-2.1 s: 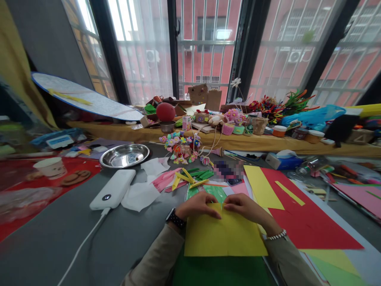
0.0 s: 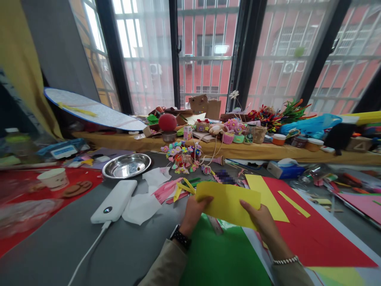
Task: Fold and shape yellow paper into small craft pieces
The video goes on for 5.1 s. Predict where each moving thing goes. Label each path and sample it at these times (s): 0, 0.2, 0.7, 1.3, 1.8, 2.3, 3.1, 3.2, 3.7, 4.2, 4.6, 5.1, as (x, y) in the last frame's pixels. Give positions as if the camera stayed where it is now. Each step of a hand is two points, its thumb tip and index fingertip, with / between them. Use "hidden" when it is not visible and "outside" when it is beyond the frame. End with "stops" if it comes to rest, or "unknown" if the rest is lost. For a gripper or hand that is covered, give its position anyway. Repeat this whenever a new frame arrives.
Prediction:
yellow paper sheet with a center crease: (228, 203) (228, 203) (229, 205) (228, 205) (228, 205) (228, 205) (230, 207) (229, 211) (228, 216) (226, 222) stops
left hand: (212, 197)/(211, 195) (212, 197)/(211, 194) (214, 199)/(213, 196) (213, 198)/(212, 194) (213, 198)/(212, 194) (213, 198)/(212, 193) (221, 206)/(221, 185) (223, 215)/(218, 204) (227, 212)/(225, 211) (225, 216)/(223, 214) (224, 219)/(222, 216) (220, 218)/(217, 216)
right hand: (240, 200)/(240, 199) (241, 201)/(240, 199) (243, 200)/(243, 200) (241, 199)/(240, 198) (244, 198)/(244, 199) (245, 199)/(244, 198) (246, 201)/(247, 205) (245, 202)/(246, 205) (244, 202)/(244, 204) (242, 203)/(242, 206) (241, 206)/(240, 207) (242, 205)/(238, 206)

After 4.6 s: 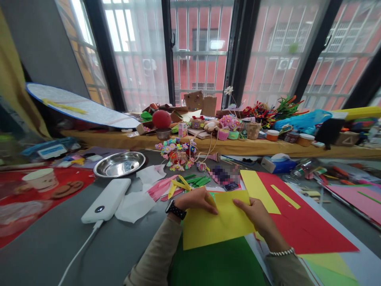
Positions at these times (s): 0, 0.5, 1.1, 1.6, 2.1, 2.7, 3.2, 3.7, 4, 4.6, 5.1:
yellow paper sheet with a center crease: (218, 220) (217, 219) (222, 204) (221, 211) (226, 223) (227, 225) (226, 225) (227, 225) (227, 226) (226, 219) (223, 211)
left hand: (217, 214)/(216, 212) (214, 214)/(211, 212) (214, 189)/(217, 188) (214, 192)/(215, 187) (208, 193)/(206, 196) (210, 196)/(211, 198) (211, 197)/(211, 197) (210, 197)/(210, 198) (210, 197)/(211, 198) (206, 189)/(209, 189) (220, 197)/(222, 189)
right hand: (234, 201)/(233, 203) (235, 200)/(231, 201) (229, 201)/(224, 199) (229, 202)/(222, 204) (229, 212)/(227, 217) (231, 212)/(229, 218) (230, 213)/(228, 218) (230, 213)/(228, 219) (230, 213)/(229, 220) (231, 210)/(230, 215) (229, 204)/(226, 207)

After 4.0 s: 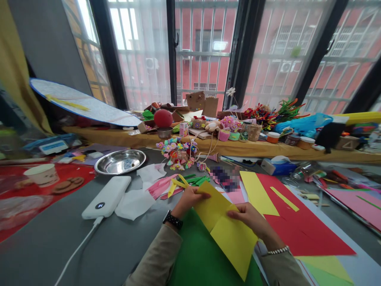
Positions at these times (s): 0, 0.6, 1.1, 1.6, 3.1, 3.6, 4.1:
yellow paper sheet with a center crease: (226, 226) (225, 219) (222, 211) (221, 210) stops
left hand: (210, 197)/(210, 198) (206, 188)/(209, 189) (219, 197)/(221, 189) (219, 194)/(220, 188) (219, 194)/(218, 190) stops
right hand: (229, 213)/(228, 220) (230, 210)/(229, 215) (229, 204)/(226, 207) stops

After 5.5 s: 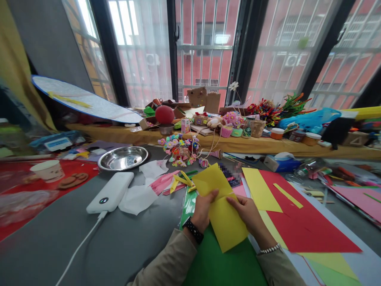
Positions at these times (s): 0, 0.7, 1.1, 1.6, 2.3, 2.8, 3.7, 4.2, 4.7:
yellow paper sheet with a center crease: (221, 207) (222, 209) (223, 209) (223, 206) (228, 205) (229, 211) stops
left hand: (218, 190)/(218, 185) (219, 191)/(220, 186) (219, 191)/(220, 187) (219, 190)/(221, 186) (227, 201)/(229, 199) (229, 206)/(230, 207) (230, 203)/(227, 210) stops
right hand: (229, 199)/(226, 203) (231, 199)/(226, 202) (229, 200)/(225, 203) (230, 199)/(227, 201) (236, 194)/(232, 193) (233, 197)/(233, 190) stops

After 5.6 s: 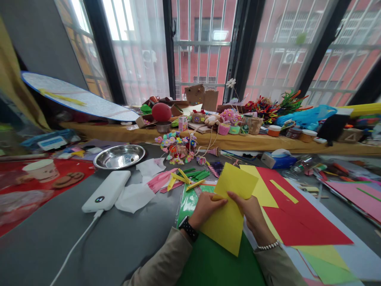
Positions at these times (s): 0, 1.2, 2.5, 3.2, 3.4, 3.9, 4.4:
left hand: (228, 200)/(226, 206) (229, 202)/(229, 202) (228, 202)/(229, 204) (216, 187)/(219, 183) stops
right hand: (230, 192)/(231, 188) (229, 194)/(230, 189) (228, 193)/(230, 189) (232, 193)/(229, 192) (229, 199)/(226, 199) (229, 197)/(225, 199) (227, 200)/(224, 202)

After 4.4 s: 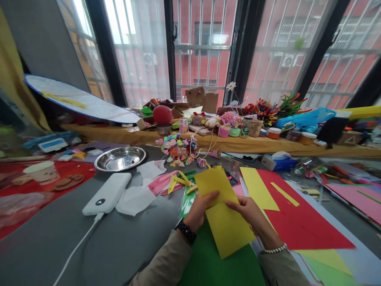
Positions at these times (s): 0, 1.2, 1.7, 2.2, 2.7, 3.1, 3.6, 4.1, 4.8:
yellow paper sheet with a center crease: (224, 211) (230, 226) (231, 225) (230, 224) (230, 225) (231, 226) (231, 224) (229, 223) (221, 200)
left hand: (218, 191)/(221, 187) (214, 201)/(214, 198) (214, 202)/(215, 198) (213, 205)/(214, 198) (213, 206)/(215, 198) (213, 206)/(214, 199) (214, 203)/(214, 197) (211, 200)/(213, 195) (204, 186)/(202, 183)
right hand: (228, 203)/(225, 204) (232, 212)/(230, 217) (231, 213)/(230, 216) (232, 212)/(231, 215) (231, 213)/(231, 217) (231, 214)/(229, 216) (232, 211)/(230, 213) (233, 209)/(233, 213) (240, 191)/(238, 191)

